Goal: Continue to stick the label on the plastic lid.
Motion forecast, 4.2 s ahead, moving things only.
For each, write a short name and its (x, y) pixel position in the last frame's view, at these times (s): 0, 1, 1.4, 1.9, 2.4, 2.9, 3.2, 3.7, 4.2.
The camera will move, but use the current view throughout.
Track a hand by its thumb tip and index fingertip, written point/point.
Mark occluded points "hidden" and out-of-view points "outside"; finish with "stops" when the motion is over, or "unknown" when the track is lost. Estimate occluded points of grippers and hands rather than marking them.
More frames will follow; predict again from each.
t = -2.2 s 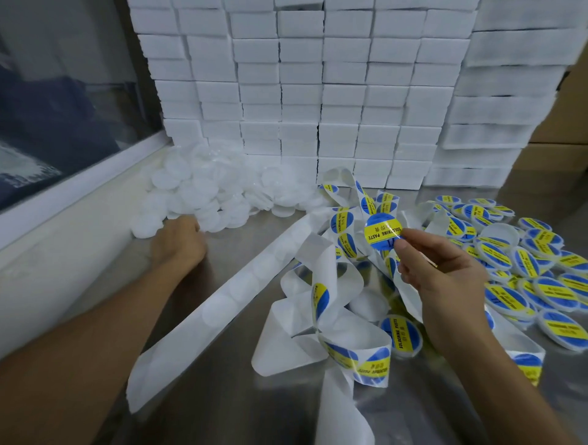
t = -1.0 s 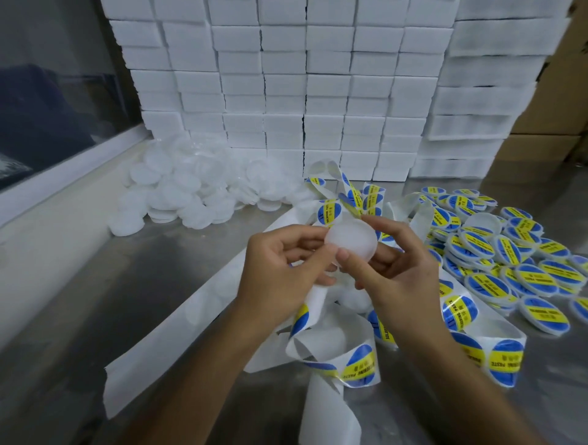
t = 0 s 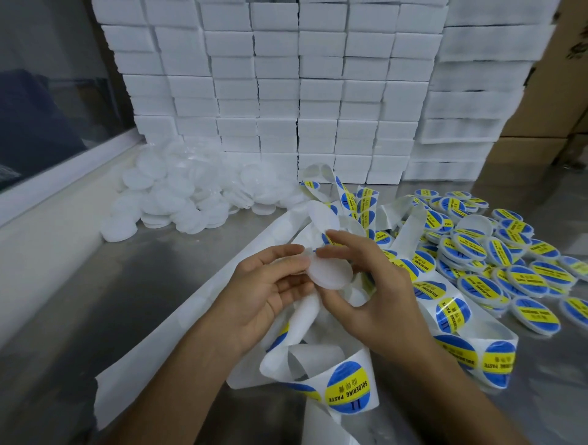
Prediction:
long white backing strip with labels: (303, 321) (305, 311) (307, 312) (306, 311) (306, 311) (311, 313) (314, 319) (315, 321) (309, 326)
round blue and yellow label: hidden (343, 236) (324, 250) (320, 251) (325, 246) (328, 242) (336, 257) (343, 263) (345, 275)
round white plastic lid: (330, 272) (314, 247) (321, 249) (320, 249) (323, 245) (328, 242) (336, 257) (343, 263) (345, 275)
left hand: (308, 262)/(309, 251) (302, 259)/(295, 246) (309, 261)/(303, 249) (312, 260)/(302, 248) (322, 264)/(312, 247) (317, 258)/(318, 229) (318, 267)/(329, 242) (329, 268)/(340, 242) (326, 275)/(336, 254)
right hand: (320, 284)/(330, 233) (360, 241)/(359, 239) (346, 254)/(342, 247) (336, 260)/(335, 250) (330, 260)/(336, 234) (324, 264)/(346, 219) (355, 243)/(345, 243) (350, 249)/(350, 250) (349, 250)/(364, 269)

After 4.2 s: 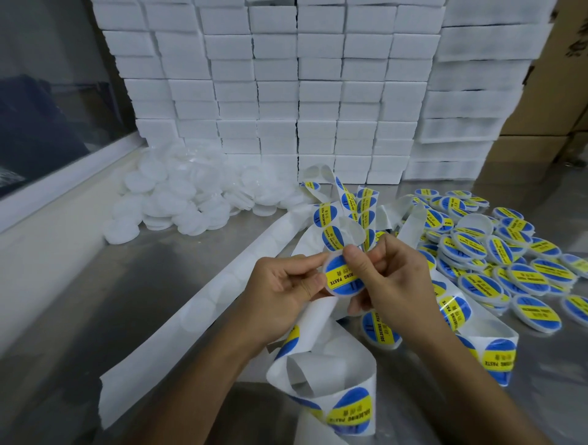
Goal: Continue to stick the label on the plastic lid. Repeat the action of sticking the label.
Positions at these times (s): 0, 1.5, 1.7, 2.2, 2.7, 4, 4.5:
long white backing strip with labels: (311, 326) (292, 312) (290, 311) (313, 302) (318, 307) (305, 301) (298, 307)
round blue and yellow label: hidden (304, 256) (302, 256) (314, 236) (319, 244) (362, 234) (362, 222)
left hand: (326, 275)/(336, 253) (293, 246)/(294, 239) (289, 236)/(287, 243) (323, 261)/(302, 232) (310, 260)/(311, 256) (304, 249)/(295, 251) (214, 241)/(199, 221)
right hand: (349, 250)/(364, 268) (443, 228)/(441, 224) (357, 251)/(362, 243) (331, 269)/(330, 239) (325, 270)/(322, 253) (374, 240)/(371, 245) (373, 235)/(376, 227)

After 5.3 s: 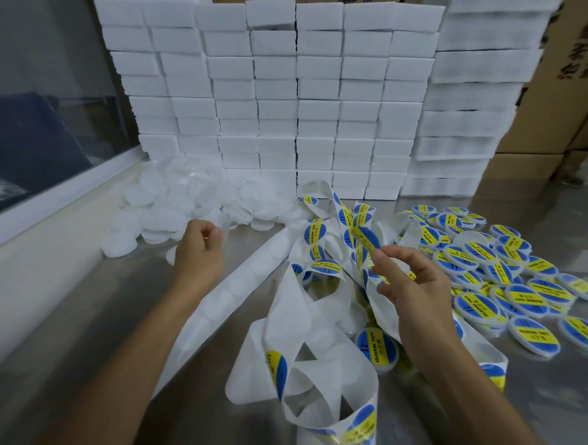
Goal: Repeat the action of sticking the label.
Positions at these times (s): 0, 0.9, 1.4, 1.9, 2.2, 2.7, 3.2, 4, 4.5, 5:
long white backing strip with labels: (292, 326) (293, 334) (297, 344) (303, 340) (305, 341) (306, 341) (304, 340) (315, 357) (312, 355) (310, 353)
round blue and yellow label: (367, 239) hidden hidden (323, 267) (312, 275) (310, 277) (314, 277) (325, 277) (327, 285) (381, 261)
round white plastic lid: (217, 229) (309, 276) (309, 278) (300, 271) (307, 275) (308, 276) (312, 275) (325, 277) (327, 285) (381, 261)
left hand: (213, 228)/(217, 233) (299, 276)/(291, 264) (297, 283)/(296, 270) (287, 278)/(284, 270) (292, 281)/(290, 270) (296, 283)/(292, 272) (302, 288)/(297, 274) (311, 287)/(327, 267) (310, 287)/(327, 269) (341, 316)/(324, 275)
right hand: (375, 249)/(378, 246) (327, 277)/(346, 251) (328, 276)/(342, 255) (339, 269)/(336, 272) (330, 277)/(329, 276) (327, 280)/(327, 277) (329, 277)/(331, 275) (334, 269)/(337, 261) (339, 266)/(349, 275) (398, 240)/(394, 242)

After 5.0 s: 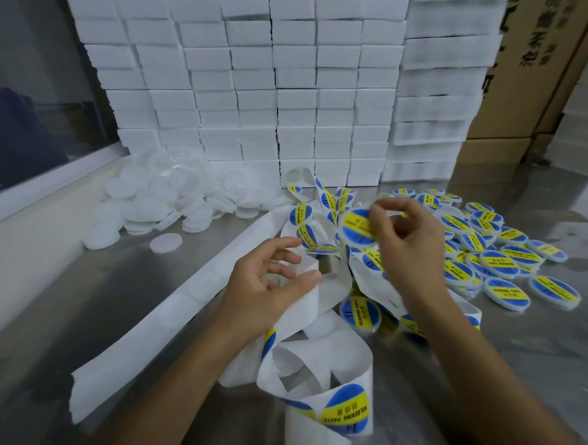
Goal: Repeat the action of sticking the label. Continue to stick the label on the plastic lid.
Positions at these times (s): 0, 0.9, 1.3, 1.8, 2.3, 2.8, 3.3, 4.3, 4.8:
round blue and yellow label: hidden hidden (312, 253) (325, 237) (305, 239) (297, 245) (309, 232) (324, 209) (320, 219)
round white plastic lid: (166, 243) (166, 243) (166, 243) (166, 243) (166, 243) (166, 243) (166, 243) (173, 242) (192, 247)
left hand: (322, 277)/(305, 242) (268, 278)/(282, 254) (264, 281)/(275, 259) (273, 271)/(288, 238) (282, 276)/(289, 228) (287, 265)/(296, 254) (284, 268)/(294, 252) (189, 257)/(183, 245) (201, 253)/(186, 248)
right hand: (374, 206)/(370, 208) (357, 227)/(363, 216) (340, 261)/(329, 255) (325, 243)/(329, 230) (304, 251)/(303, 234) (301, 259)/(301, 254) (317, 247)/(317, 248) (341, 222)/(339, 214) (338, 222)/(347, 199)

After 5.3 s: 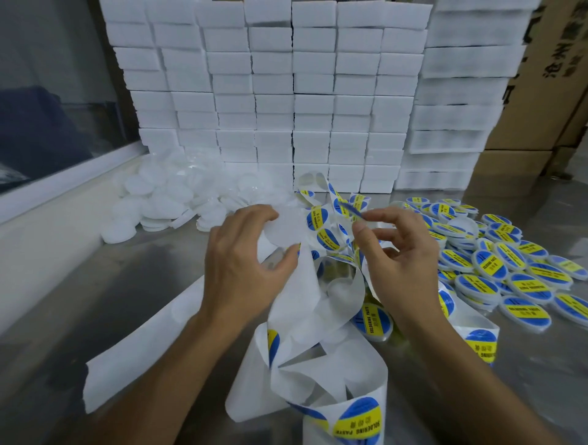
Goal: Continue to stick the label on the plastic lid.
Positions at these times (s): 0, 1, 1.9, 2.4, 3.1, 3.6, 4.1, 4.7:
long white backing strip with labels: (294, 317) (303, 326) stops
round blue and yellow label: (350, 208) (358, 185) (313, 242) (312, 244) (315, 240) (315, 233) (329, 245) (330, 250)
round white plastic lid: (228, 245) (314, 242) (307, 242) (308, 244) (311, 240) (313, 234) (327, 246) (329, 251)
left hand: (292, 243)/(274, 217) (299, 254)/(305, 239) (297, 250)/(299, 240) (300, 251)/(303, 241) (310, 253)/(304, 243) (300, 247)/(309, 227) (314, 257)/(325, 235) (314, 265)/(319, 251)
right hand: (354, 222)/(364, 214) (325, 248)/(360, 198) (328, 238)/(329, 238) (328, 241)/(327, 239) (331, 244)/(327, 232) (307, 254)/(331, 217) (340, 229)/(335, 226) (327, 240)/(333, 239)

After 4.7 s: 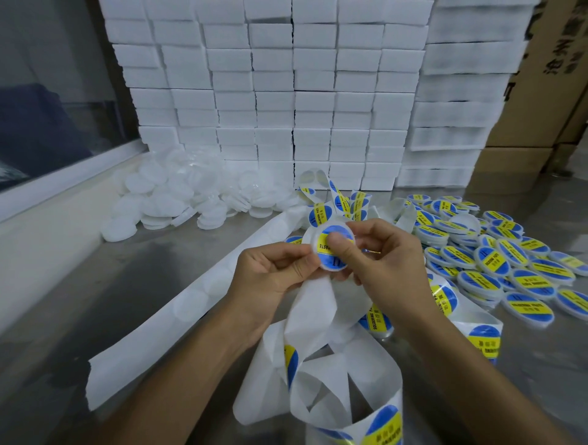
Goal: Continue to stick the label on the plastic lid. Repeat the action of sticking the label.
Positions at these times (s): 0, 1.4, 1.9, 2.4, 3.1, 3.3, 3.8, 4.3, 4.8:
long white backing strip with labels: (309, 323) (301, 320) (301, 321) (295, 316) (302, 310) stops
left hand: (318, 262)/(322, 247) (305, 247)/(308, 241) (293, 261)/(299, 239) (298, 258)/(285, 236) (307, 288)/(316, 231) (313, 275)/(318, 235) (311, 263)/(311, 265) (302, 277)/(312, 246) (300, 281)/(312, 248)
right hand: (331, 236)/(337, 235) (350, 233)/(343, 229) (448, 231)/(452, 230) (383, 223)/(387, 210) (334, 248)/(330, 228) (327, 255)/(326, 226) (312, 262)/(308, 237) (316, 261)/(316, 241) (323, 255)/(321, 250)

